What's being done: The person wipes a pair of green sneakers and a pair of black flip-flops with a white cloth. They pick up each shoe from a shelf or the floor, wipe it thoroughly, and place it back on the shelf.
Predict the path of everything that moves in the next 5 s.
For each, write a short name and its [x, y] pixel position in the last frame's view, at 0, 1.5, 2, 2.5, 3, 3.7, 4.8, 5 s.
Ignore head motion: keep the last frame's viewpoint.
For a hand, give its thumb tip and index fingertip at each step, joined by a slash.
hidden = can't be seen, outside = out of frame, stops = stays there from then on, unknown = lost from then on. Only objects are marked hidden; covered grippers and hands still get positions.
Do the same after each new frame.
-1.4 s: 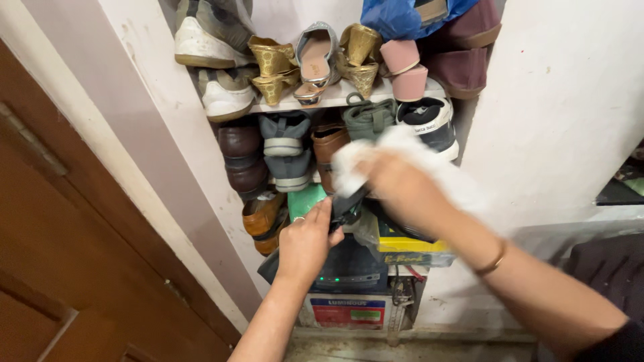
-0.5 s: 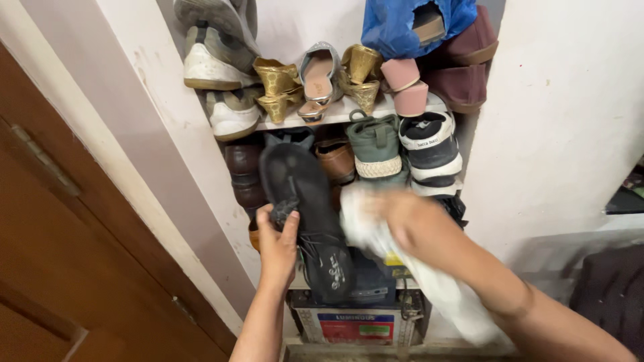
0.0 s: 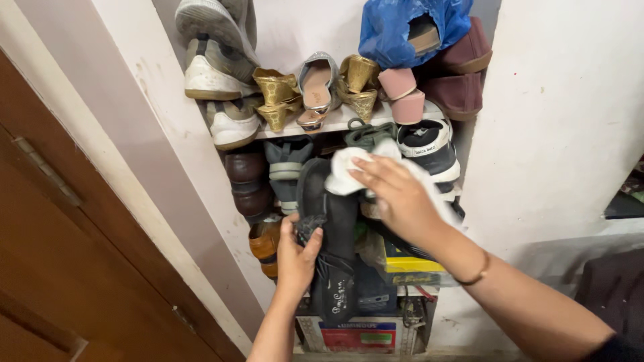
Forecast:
white cloth: [362, 169] [385, 216] [321, 77] [305, 77] [256, 223] outside outside outside
black flip-flop: [330, 239] [317, 175] [268, 18] [254, 34] hidden hidden hidden hidden
left hand: [318, 231]/[303, 216] [275, 144]/[295, 142] [249, 166]/[276, 165] [189, 219]/[212, 220] [191, 279]/[205, 273] outside outside outside
right hand: [374, 204]/[349, 186] [370, 230]/[339, 201] [287, 47]/outside [264, 64]/[261, 8] [237, 229]/[227, 204] outside outside outside

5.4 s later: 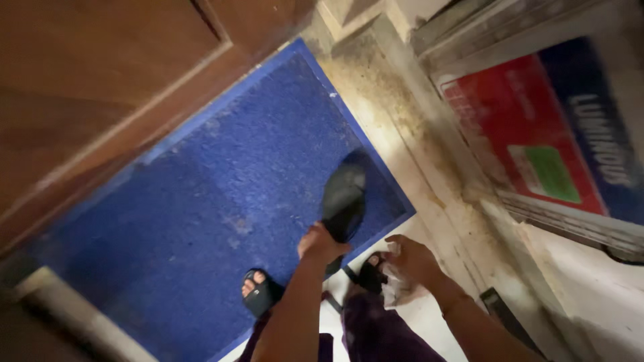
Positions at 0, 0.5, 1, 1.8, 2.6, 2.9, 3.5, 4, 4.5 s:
white cloth: [396, 280] [433, 333] outside hidden hidden hidden hidden hidden hidden
black flip-flop: [342, 209] [420, 173] hidden hidden hidden hidden hidden hidden hidden
left hand: [350, 250]/[316, 228] [454, 274]/[362, 207] unknown
right hand: [383, 257]/[388, 242] [421, 293]/[399, 258] unknown

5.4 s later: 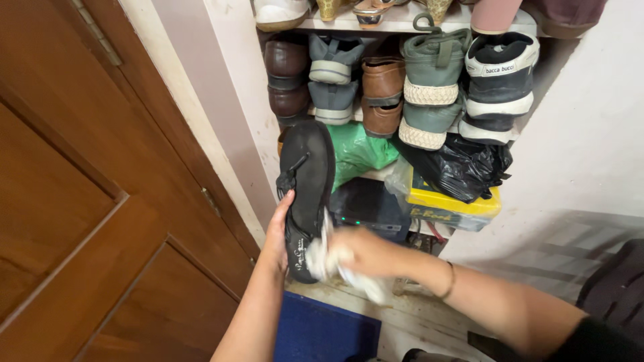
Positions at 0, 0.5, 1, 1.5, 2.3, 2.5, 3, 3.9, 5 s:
white cloth: [330, 259] [321, 176] [365, 171] [354, 218] [341, 198] [363, 206] [378, 125] [399, 133] [324, 194]
black flip-flop: [307, 201] [327, 227] [325, 211] [321, 207] [327, 198] [330, 207] [328, 204] [332, 193] [323, 190]
left hand: [292, 192]/[311, 190] [318, 200]/[331, 202] [318, 203]/[322, 199] [313, 198]/[315, 195] [319, 190]/[323, 186] [326, 199]/[322, 196] [322, 200]/[317, 194] [327, 201]/[311, 186] [309, 191]/[310, 180]
right hand: [345, 259]/[332, 249] [349, 186]/[351, 158] [382, 193]/[373, 177] [363, 211]/[350, 194] [355, 206]/[346, 189] [369, 204]/[356, 189] [388, 159]/[371, 136] [409, 138]/[395, 121] [354, 228]/[342, 215]

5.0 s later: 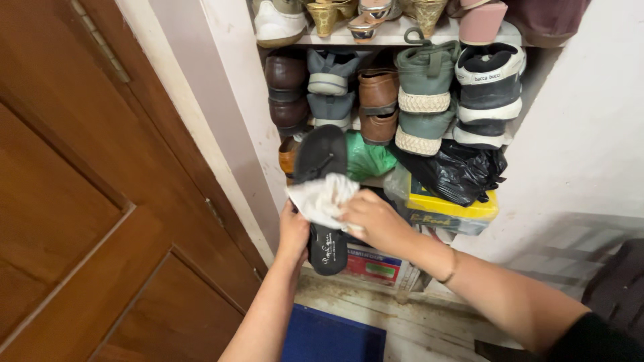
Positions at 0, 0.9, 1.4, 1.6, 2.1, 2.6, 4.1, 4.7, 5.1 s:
white cloth: [324, 199] [343, 157] [349, 137] [338, 213] [339, 202] [348, 217] [353, 179] [349, 140] [378, 92]
black flip-flop: [324, 196] [323, 191] [325, 202] [319, 203] [318, 196] [317, 193] [315, 187] [322, 200] [324, 196]
left hand: [310, 197]/[311, 187] [310, 184]/[315, 177] [315, 193]/[317, 188] [310, 195]/[310, 190] [310, 189]/[312, 185] [310, 188]/[312, 183] [308, 182]/[306, 176] [316, 192]/[313, 185] [316, 191]/[315, 185]
right hand: [354, 231]/[342, 219] [362, 193]/[346, 167] [368, 186]/[353, 158] [356, 230]/[337, 217] [365, 217]/[341, 199] [372, 222]/[348, 207] [387, 199]/[370, 182] [389, 183]/[372, 171] [396, 156]/[376, 134]

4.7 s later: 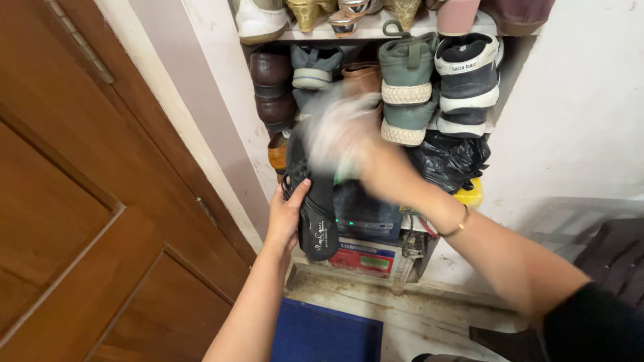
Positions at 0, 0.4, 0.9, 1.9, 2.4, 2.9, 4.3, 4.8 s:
white cloth: [337, 131] [364, 82] [400, 74] [345, 174] [357, 186] [420, 86] [330, 154] [341, 145]
black flip-flop: [313, 191] [315, 188] [324, 188] [335, 197] [341, 191] [358, 165] [308, 145] [338, 138]
left hand: [307, 183]/[304, 177] [307, 183]/[306, 177] [315, 180]/[315, 175] [325, 184]/[329, 180] [335, 181]/[336, 176] [355, 164]/[344, 149] [294, 138]/[301, 136] [322, 136]/[327, 133]
right hand: [377, 171]/[360, 161] [384, 145]/[363, 124] [398, 117]/[387, 84] [360, 199]/[345, 181] [372, 205]/[361, 196] [423, 114]/[414, 91] [342, 161]/[334, 154] [355, 169]/[344, 157]

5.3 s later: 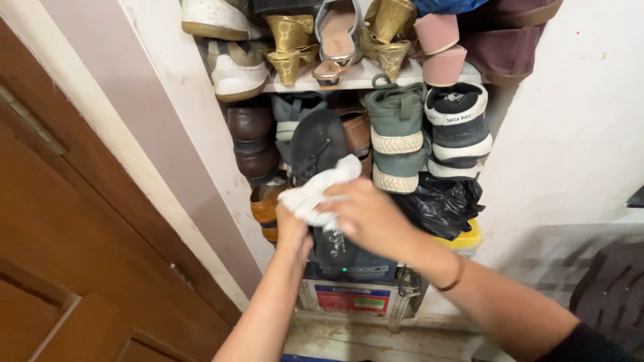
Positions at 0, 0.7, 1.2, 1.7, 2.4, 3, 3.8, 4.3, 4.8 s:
white cloth: [318, 193] [339, 174] [352, 181] [336, 176] [355, 226] [376, 165] [377, 215] [399, 144] outside
black flip-flop: [324, 186] [326, 194] [328, 196] [320, 177] [320, 190] [342, 206] [324, 198] [330, 117] outside
left hand: [309, 185]/[309, 181] [314, 189]/[315, 183] [317, 185]/[317, 180] [313, 179]/[312, 175] [309, 186]/[311, 182] [332, 198]/[334, 193] [310, 178]/[316, 176] [278, 100]/[312, 100] [261, 119]/[275, 119]
right hand: [346, 228]/[333, 218] [341, 207]/[328, 186] [372, 208]/[351, 193] [339, 234]/[326, 214] [359, 273]/[351, 264] [373, 199]/[363, 187] [375, 254]/[369, 218] [381, 193]/[369, 136] outside

